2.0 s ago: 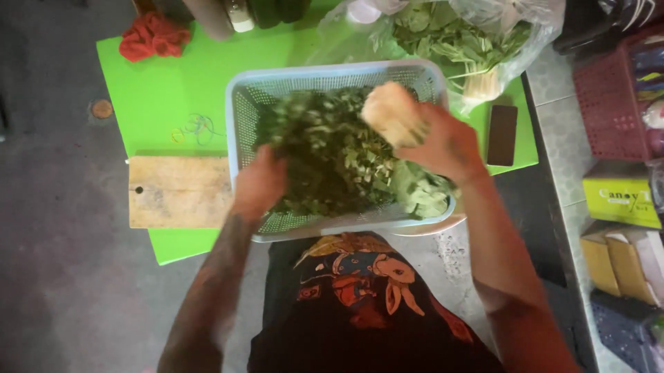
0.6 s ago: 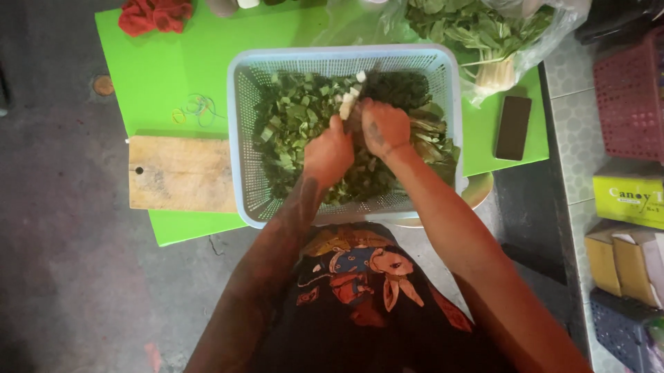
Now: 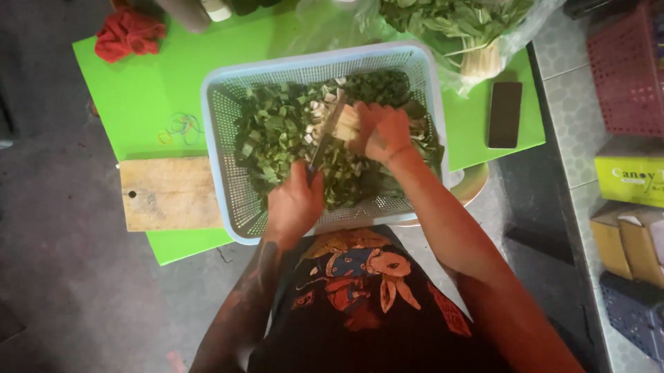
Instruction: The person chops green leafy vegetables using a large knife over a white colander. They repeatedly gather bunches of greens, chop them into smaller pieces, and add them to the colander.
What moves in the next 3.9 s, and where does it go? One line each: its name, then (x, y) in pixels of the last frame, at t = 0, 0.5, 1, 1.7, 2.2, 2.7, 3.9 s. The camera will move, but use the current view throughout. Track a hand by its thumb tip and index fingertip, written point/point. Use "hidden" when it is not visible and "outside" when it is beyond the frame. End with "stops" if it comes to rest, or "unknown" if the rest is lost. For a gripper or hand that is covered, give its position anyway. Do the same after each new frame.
cleaver knife with dark handle: (327, 137) (327, 126) (317, 153) (336, 123) (311, 141) (271, 143) (305, 111)
bunch of leafy greens with pale stems: (382, 131) (380, 130) (380, 127) (385, 134) (393, 134) (377, 103) (368, 117)
left hand: (324, 179)/(309, 174) (330, 162)/(316, 156) (312, 185)/(297, 184) (339, 149)/(328, 147) (309, 183)/(292, 179) (272, 179)/(262, 180) (324, 152)/(316, 151)
right hand: (341, 145)/(361, 112) (349, 121)/(361, 123) (349, 137)/(365, 118) (355, 131)/(359, 122) (368, 125)/(390, 88) (418, 99)/(451, 71) (353, 140)/(385, 87)

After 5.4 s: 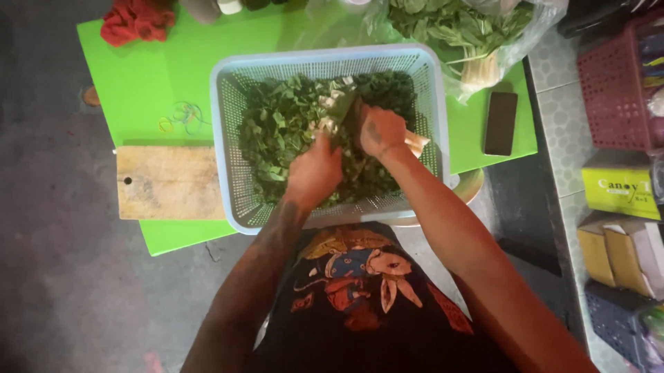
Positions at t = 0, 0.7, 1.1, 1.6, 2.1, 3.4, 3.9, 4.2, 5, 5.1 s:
cleaver knife with dark handle: (345, 114) (339, 118) (348, 133) (348, 125) (332, 143) (354, 125) (350, 134) (364, 133) (366, 126) (366, 124)
bunch of leafy greens with pale stems: (380, 126) (381, 123) (379, 124) (382, 135) (383, 126) (387, 133) (383, 132) (383, 134) (389, 139) (389, 139)
left hand: (343, 149)/(328, 148) (333, 148)/(317, 143) (347, 173)/(332, 166) (349, 158)/(338, 156) (322, 176)/(306, 175) (351, 164)/(338, 160) (338, 171)/(322, 166) (357, 177)/(342, 168) (358, 156)/(348, 147) (358, 154)/(348, 144)
right hand: (358, 114)/(367, 127) (365, 142)/(378, 107) (357, 142)/(375, 121) (367, 126)/(371, 123) (360, 142)/(386, 111) (372, 134)/(375, 122) (359, 152)/(390, 110) (357, 160)/(384, 123) (373, 133)/(378, 122) (375, 143)/(381, 124)

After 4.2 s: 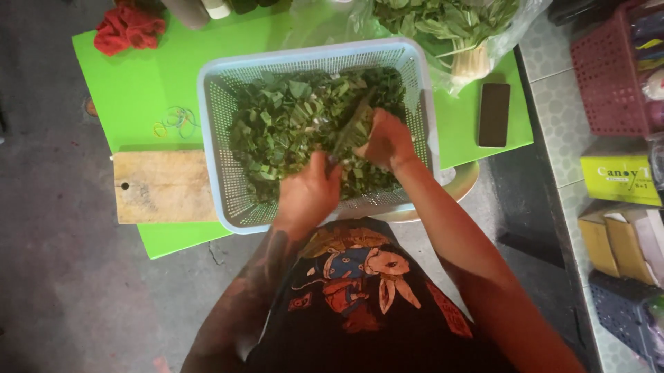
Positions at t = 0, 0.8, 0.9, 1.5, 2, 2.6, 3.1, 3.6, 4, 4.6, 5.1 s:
cleaver knife with dark handle: (350, 130) (355, 123) (355, 121) (310, 121) (285, 107) (334, 137) (348, 134) (345, 121) (343, 118) (340, 132) (343, 136)
bunch of leafy greens with pale stems: (373, 131) (380, 136) (380, 135) (413, 120) (413, 116) (364, 125) (371, 130) (365, 126) stops
left hand: (345, 174)/(330, 166) (348, 153)/(339, 146) (348, 152)/(339, 143) (312, 159)/(297, 157) (293, 149)/(279, 146) (335, 175)/(321, 164) (338, 172)/(325, 163) (342, 161)/(329, 151) (336, 156)/(325, 150) (331, 162)/(318, 154) (343, 174)/(328, 168)
right hand: (348, 158)/(374, 120) (364, 130)/(369, 119) (366, 140)/(371, 121) (409, 109)/(421, 97) (462, 90)/(406, 88) (335, 143)/(349, 105) (336, 136)/(346, 116) (353, 112)/(356, 117) (352, 129)/(358, 109) (352, 144)/(376, 104) (343, 154)/(359, 117)

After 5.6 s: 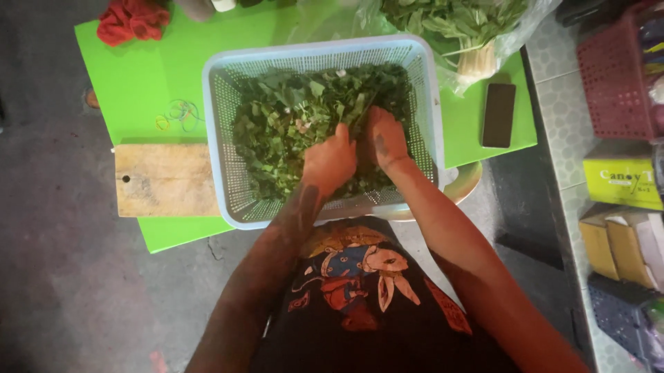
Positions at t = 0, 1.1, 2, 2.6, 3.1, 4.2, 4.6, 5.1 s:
cleaver knife with dark handle: (359, 114) (356, 122) (358, 120) (350, 127) (355, 127) (351, 126) (356, 132) (363, 125)
left hand: (353, 146)/(341, 142) (355, 169)/(341, 162) (347, 155)/(337, 150) (333, 172)/(316, 163) (349, 168)/(337, 158) (342, 167)/(325, 160) (353, 175)/(338, 167) (357, 164)/(344, 161)
right hand: (364, 117)/(368, 117) (354, 149)/(372, 112) (373, 123)/(379, 111) (374, 135)/(386, 101) (366, 141)/(380, 118) (346, 142)/(372, 103) (363, 157)/(383, 128) (362, 142)/(373, 121)

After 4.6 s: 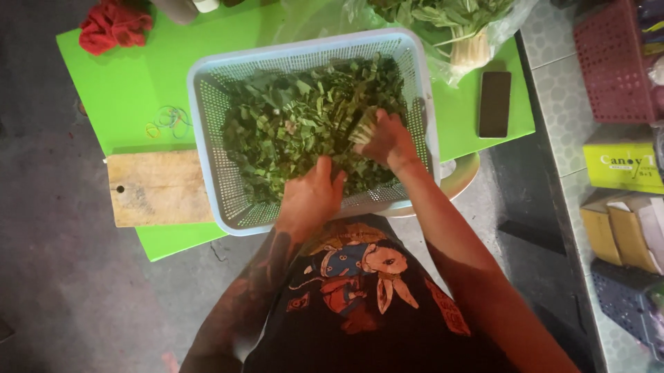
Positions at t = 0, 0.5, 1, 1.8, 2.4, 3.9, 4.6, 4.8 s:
cleaver knife with dark handle: (348, 135) (355, 126) (348, 137) (360, 132) (361, 133) (334, 138) (334, 118) (337, 114)
bunch of leafy greens with pale stems: (366, 128) (369, 131) (373, 129) (372, 128) (374, 128) (348, 116) stops
left hand: (347, 178)/(331, 171) (351, 166)/(338, 163) (331, 178)/(314, 170) (353, 169)/(340, 161) (351, 166)/(338, 160) (330, 176)/(315, 168) (333, 156)/(320, 153) (332, 151)/(319, 148)
right hand: (358, 158)/(377, 127) (357, 141)/(367, 119) (355, 151)/(375, 118) (351, 145)/(359, 132) (368, 144)/(378, 130) (340, 136)/(358, 104) (336, 143)/(347, 117) (342, 136)/(353, 111)

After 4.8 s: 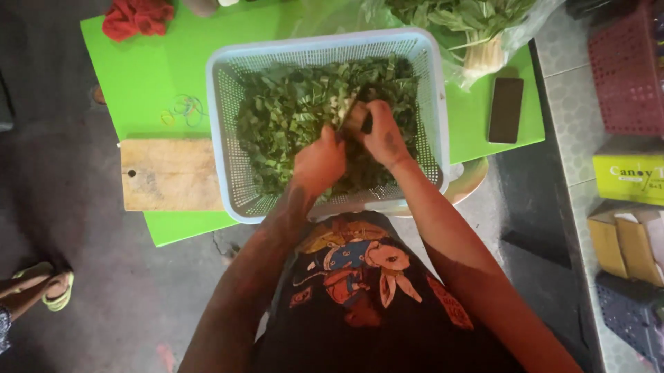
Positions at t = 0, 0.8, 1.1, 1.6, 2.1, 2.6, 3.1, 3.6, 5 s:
cleaver knife with dark handle: (350, 112) (344, 127) (347, 132) (349, 122) (352, 131) (343, 140) (305, 116) stops
thin yellow rubber band: hidden hidden hidden hidden hidden hidden hidden (362, 119) (168, 124)
left hand: (343, 148)/(330, 145) (343, 170)/(326, 162) (343, 171)/(327, 165) (343, 158)/(326, 152) (343, 161)/(330, 160) (335, 174)/(319, 172) (307, 160)/(293, 149) (353, 126)/(351, 118) (173, 135)/(175, 122)
right hand: (353, 134)/(364, 111) (358, 129)/(368, 104) (356, 133)/(365, 109) (351, 135)/(365, 106) (351, 139)/(361, 111) (364, 131)/(373, 103) (353, 129)/(351, 115) (365, 124)/(365, 107) (346, 136)/(344, 130)

